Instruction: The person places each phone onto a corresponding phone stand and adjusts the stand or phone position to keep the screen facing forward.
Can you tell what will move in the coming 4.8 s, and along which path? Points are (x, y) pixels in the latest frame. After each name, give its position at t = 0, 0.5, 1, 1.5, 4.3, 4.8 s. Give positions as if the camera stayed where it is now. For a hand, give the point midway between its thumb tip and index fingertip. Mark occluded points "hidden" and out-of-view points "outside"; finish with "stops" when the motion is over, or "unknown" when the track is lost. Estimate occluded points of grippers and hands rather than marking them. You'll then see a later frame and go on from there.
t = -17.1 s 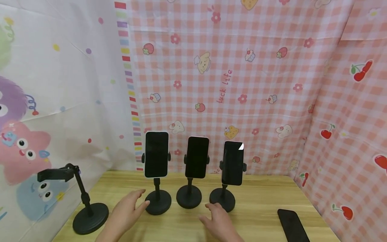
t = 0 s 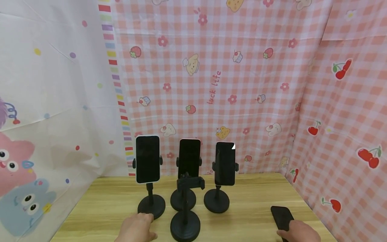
black smartphone: (284, 220) (284, 220) (285, 220) (284, 220) hidden (271, 219)

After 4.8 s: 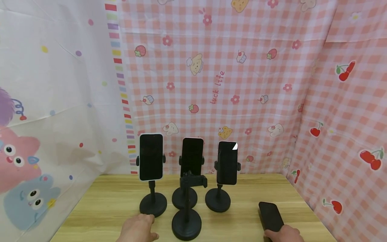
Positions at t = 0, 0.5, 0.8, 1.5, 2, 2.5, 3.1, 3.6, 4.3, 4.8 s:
black smartphone: (272, 218) (267, 218) (264, 216) (264, 212) (262, 208) (261, 203) (258, 200) (253, 198) (245, 195) (240, 194)
left hand: (156, 227) (157, 228) (157, 227) (158, 228) (158, 227) (158, 227) (159, 227) (159, 226) (160, 223) (161, 221)
right hand: (269, 230) (265, 230) (262, 229) (260, 225) (259, 220) (256, 214) (254, 209) (249, 207) (242, 204) (237, 203)

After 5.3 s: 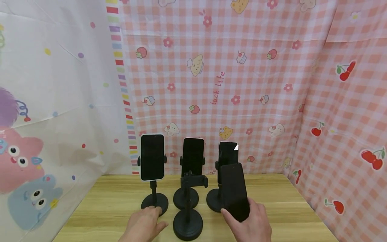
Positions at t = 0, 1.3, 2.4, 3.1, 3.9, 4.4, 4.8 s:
black phone stand with round base: (187, 206) (187, 206) (187, 206) (187, 207) (185, 222) stops
black smartphone: (235, 192) (222, 187) (212, 185) (205, 186) (197, 185) (196, 186) (196, 183)
left hand: (165, 217) (177, 192) (184, 182) (186, 182) stops
right hand: (232, 201) (222, 196) (211, 194) (203, 193) (196, 193) stops

